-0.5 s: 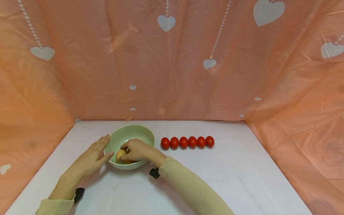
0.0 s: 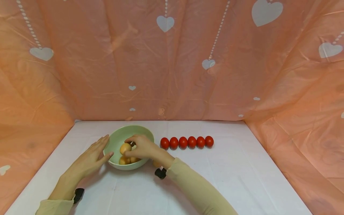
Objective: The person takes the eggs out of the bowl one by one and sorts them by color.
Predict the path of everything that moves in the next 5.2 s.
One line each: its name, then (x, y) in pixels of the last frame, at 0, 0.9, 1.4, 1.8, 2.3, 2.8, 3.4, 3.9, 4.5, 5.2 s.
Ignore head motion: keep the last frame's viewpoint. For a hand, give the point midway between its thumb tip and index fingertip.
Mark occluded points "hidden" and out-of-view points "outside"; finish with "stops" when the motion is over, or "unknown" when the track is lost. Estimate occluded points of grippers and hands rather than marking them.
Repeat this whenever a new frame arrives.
tan egg: (125, 149) (155, 144) (168, 151) (169, 158) (169, 160) stops
right hand: (122, 148) (153, 144) (166, 152) (166, 158) (166, 159) (165, 160) (165, 157) (158, 147) (137, 147) (125, 157)

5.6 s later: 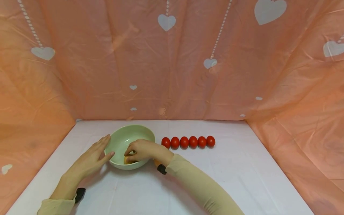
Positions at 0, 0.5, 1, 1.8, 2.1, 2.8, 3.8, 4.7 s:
tan egg: (128, 159) (128, 159) (128, 156) (133, 146) (140, 144) (160, 144) (181, 154) (180, 159)
right hand: (123, 159) (123, 158) (123, 156) (128, 147) (135, 144) (156, 143) (178, 154) (176, 160)

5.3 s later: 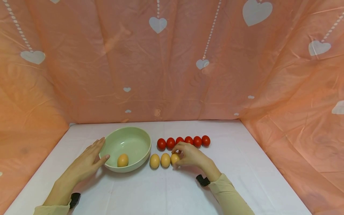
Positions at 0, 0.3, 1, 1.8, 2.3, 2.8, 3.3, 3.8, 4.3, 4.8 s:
tan egg: (123, 161) (123, 161) (123, 161) (123, 161) (127, 160) (126, 160) (127, 159) (126, 157) (127, 151) (135, 145)
right hand: (171, 160) (171, 157) (152, 147) (128, 153) (124, 158) (122, 160) (122, 161) (122, 158) (123, 151) (130, 146)

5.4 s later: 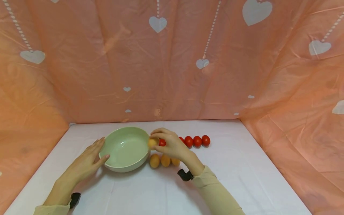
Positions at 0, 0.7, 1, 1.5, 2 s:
tan egg: (153, 143) (176, 145) (182, 148) (186, 155) (185, 157)
right hand: (149, 143) (172, 144) (179, 147) (182, 154) (181, 156)

